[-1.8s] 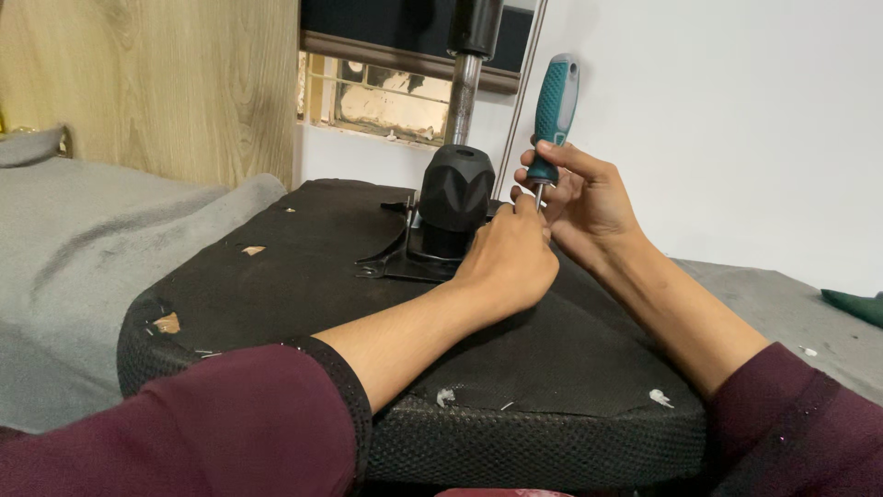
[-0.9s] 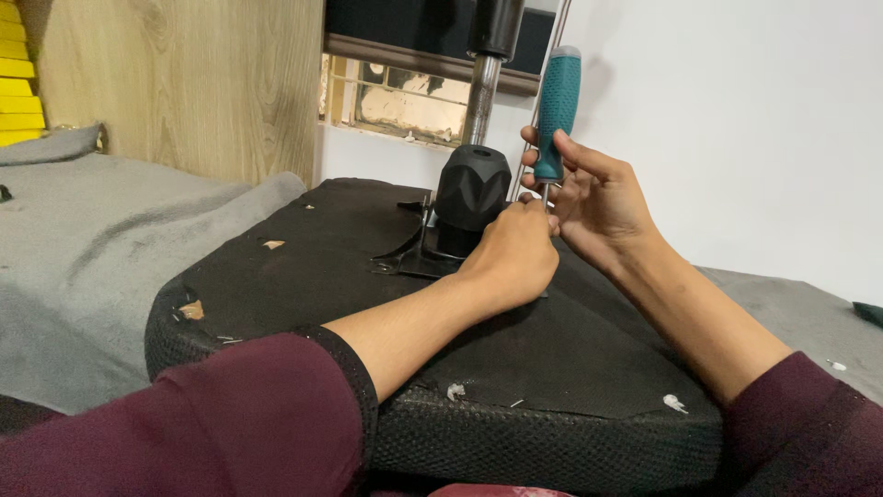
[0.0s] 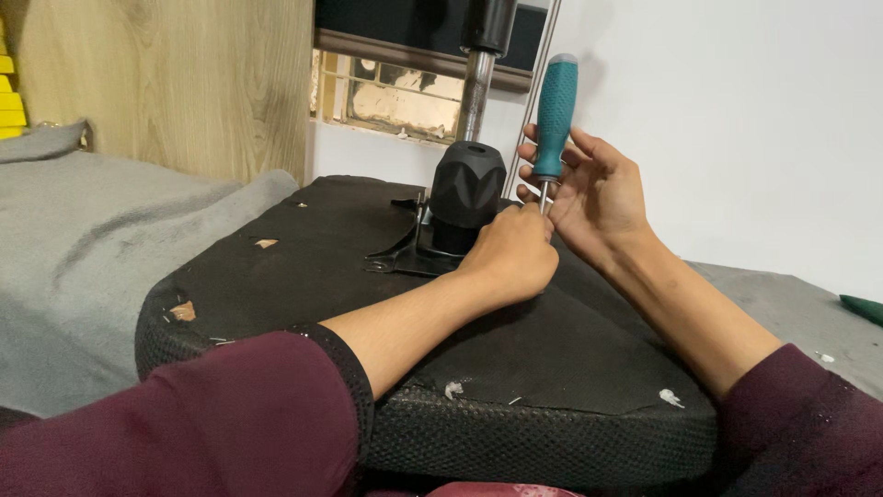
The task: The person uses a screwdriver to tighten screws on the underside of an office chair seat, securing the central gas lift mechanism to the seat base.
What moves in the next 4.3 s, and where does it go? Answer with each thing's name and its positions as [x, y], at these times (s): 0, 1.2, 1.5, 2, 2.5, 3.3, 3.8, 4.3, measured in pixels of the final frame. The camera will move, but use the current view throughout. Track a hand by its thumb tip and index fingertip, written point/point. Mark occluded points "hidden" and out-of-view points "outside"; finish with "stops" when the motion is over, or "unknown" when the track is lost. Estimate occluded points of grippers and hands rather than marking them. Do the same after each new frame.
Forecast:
left hand: [543, 234]/[535, 227] [538, 268]/[527, 218] [536, 262]/[529, 219] [550, 252]/[533, 227] [538, 251]/[539, 230] [540, 253]/[543, 238] [554, 254]/[542, 234] [536, 256]/[540, 237]
right hand: [579, 127]/[529, 131] [547, 148]/[537, 140] [568, 131]/[530, 139] [549, 135]/[538, 142] [569, 124]/[518, 138] [568, 148]/[525, 156] [545, 155]/[547, 167] [555, 148]/[524, 138]

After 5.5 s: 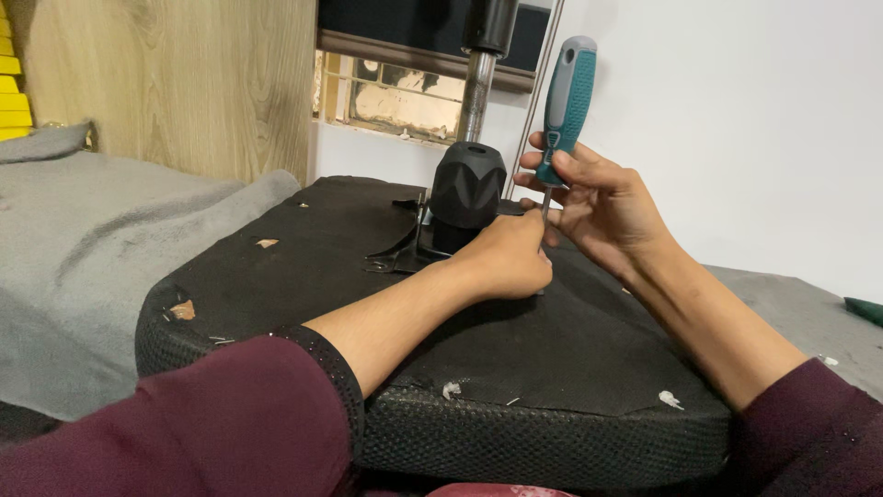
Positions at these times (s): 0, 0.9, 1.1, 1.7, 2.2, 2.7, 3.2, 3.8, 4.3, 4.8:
teal and grey screwdriver: [555, 157] [550, 159] [549, 159] [551, 159] [555, 159] [544, 158] [723, 219] [695, 314] [748, 292] [835, 326]
brass screw: hidden hidden hidden hidden hidden hidden hidden hidden [676, 306] [734, 356]
left hand: [540, 255]/[544, 239] [535, 271]/[542, 246] [533, 274]/[538, 248] [532, 274]/[542, 248] [533, 276]/[544, 246] [551, 279]/[538, 249] [573, 246]/[545, 259] [565, 246]/[552, 251] [569, 277]/[562, 262] [588, 308]/[586, 290]
right hand: [558, 157]/[534, 142] [569, 142]/[533, 140] [555, 150]/[541, 148] [540, 155]/[549, 161] [541, 153]/[560, 166] [543, 148]/[542, 159] [676, 218]/[687, 220] [687, 332]/[688, 326] [698, 308]/[704, 301] [744, 342]/[760, 336]

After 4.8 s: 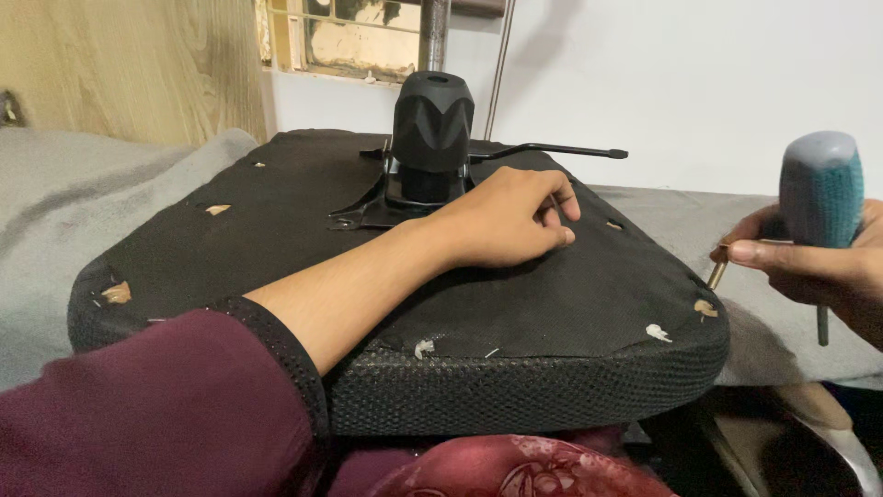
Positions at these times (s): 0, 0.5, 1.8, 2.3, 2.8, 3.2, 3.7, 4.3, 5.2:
teal and grey screwdriver: [822, 232] [820, 266] [808, 280] [844, 250] [857, 113] [826, 128] [809, 126] [791, 121] [763, 121]
brass screw: [717, 272] [714, 298] [711, 302] [712, 305] [719, 304] [724, 303] [718, 307] stops
left hand: [565, 238]/[563, 220] [566, 242]/[564, 225] [566, 245]/[563, 229] [647, 281]/[651, 253] [718, 312]/[717, 300] [718, 308]/[718, 296] [744, 288]/[727, 271] [732, 286]/[702, 275] [729, 292]/[716, 283]
right hand: [729, 258]/[745, 252] [739, 298]/[739, 276] [771, 312]/[752, 289] [760, 271]/[751, 235] outside/[844, 76] outside/[806, 88] [849, 98]/[785, 81] [807, 132]/[780, 111] [799, 104]/[740, 60]

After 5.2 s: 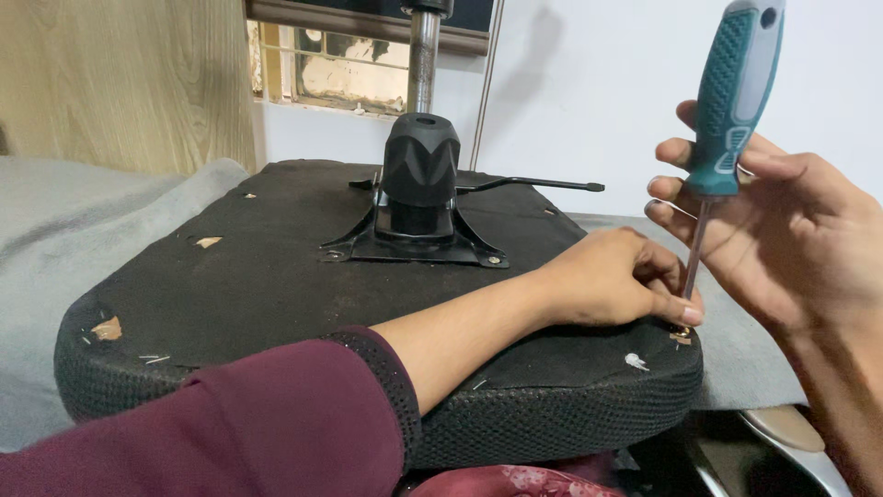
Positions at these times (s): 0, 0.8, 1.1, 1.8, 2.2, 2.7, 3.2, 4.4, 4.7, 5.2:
teal and grey screwdriver: [716, 168] [722, 169] [708, 173] [680, 174] [716, 169] [706, 172] [727, 173] [736, 174] [710, 178] [741, 168]
left hand: [696, 322]/[683, 313] [697, 291]/[702, 299] [698, 301]/[700, 292] [703, 308]/[716, 278] [698, 299]/[702, 296] [693, 303]/[688, 298] [697, 304]/[716, 303] [709, 307]/[707, 296] [698, 297]/[718, 297] [706, 302]/[713, 303]
right hand: [745, 157]/[694, 114] [724, 150]/[687, 139] [717, 161]/[691, 138] [693, 166]/[661, 147] [716, 165]/[676, 145] [714, 175]/[681, 150] [755, 166]/[697, 138] [713, 192]/[707, 159] [736, 170]/[691, 143] [724, 176]/[698, 148]

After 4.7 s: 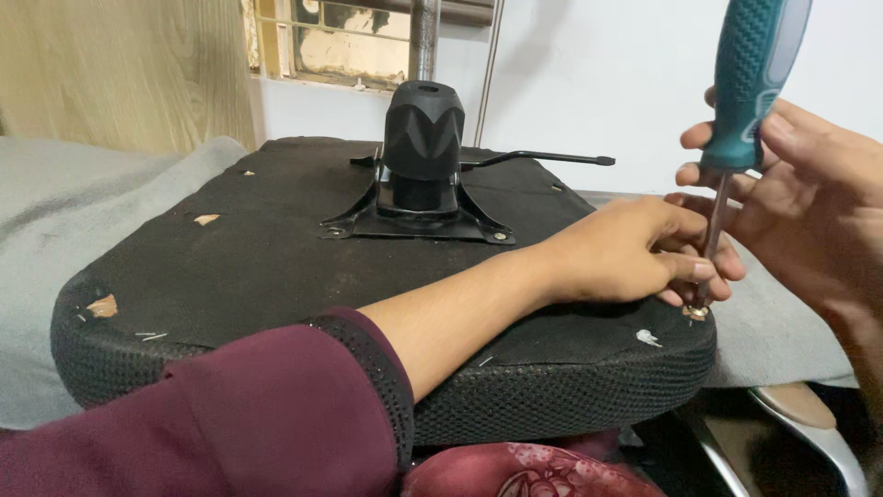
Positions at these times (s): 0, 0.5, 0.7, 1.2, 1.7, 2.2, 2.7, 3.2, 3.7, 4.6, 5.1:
teal and grey screwdriver: [733, 144] [767, 133] [762, 145] [767, 145] [751, 146] [750, 149] [750, 145] [751, 138] [782, 132] [724, 139] [736, 139]
left hand: [714, 271]/[735, 271] [722, 277]/[729, 278] [716, 279]/[726, 284] [703, 286]/[723, 284] [707, 291]/[703, 291] [695, 290]/[685, 286] [703, 301]/[671, 295] [706, 299]/[700, 295] [719, 288]/[700, 277] [691, 311]/[707, 295] [696, 312]/[679, 288]
right hand: [762, 133]/[713, 107] [749, 140]/[720, 112] [799, 123]/[712, 97] [772, 153]/[735, 123] [755, 137]/[712, 123] [753, 136]/[722, 117] [752, 130]/[720, 124] [830, 91]/[749, 71] [735, 119]/[742, 93] [688, 137]/[697, 99] [767, 115]/[716, 110]

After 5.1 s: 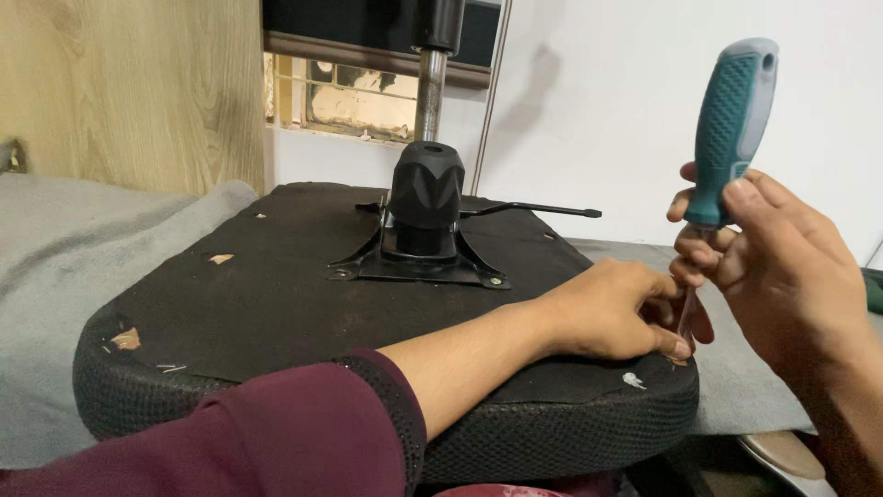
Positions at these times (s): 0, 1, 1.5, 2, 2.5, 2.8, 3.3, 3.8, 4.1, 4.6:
teal and grey screwdriver: [709, 204] [698, 208] [706, 210] [689, 208] [663, 213] [674, 213] [705, 210] [698, 212] [701, 212] [720, 208]
left hand: [684, 359]/[668, 335] [692, 362]/[701, 340] [683, 367]/[686, 340] [691, 366]/[669, 349] [683, 365]/[664, 349] [686, 366]/[674, 346] [689, 367]/[667, 345] [686, 367]/[680, 351] [693, 369]/[670, 347] [692, 363]/[689, 352]
right hand: [734, 187]/[692, 178] [714, 207]/[684, 184] [729, 202]/[676, 188] [673, 220]/[652, 203] [671, 210]/[645, 194] [676, 212]/[647, 201] [712, 204]/[686, 194] [726, 189]/[663, 205] [694, 201]/[681, 200] [753, 185]/[689, 193]

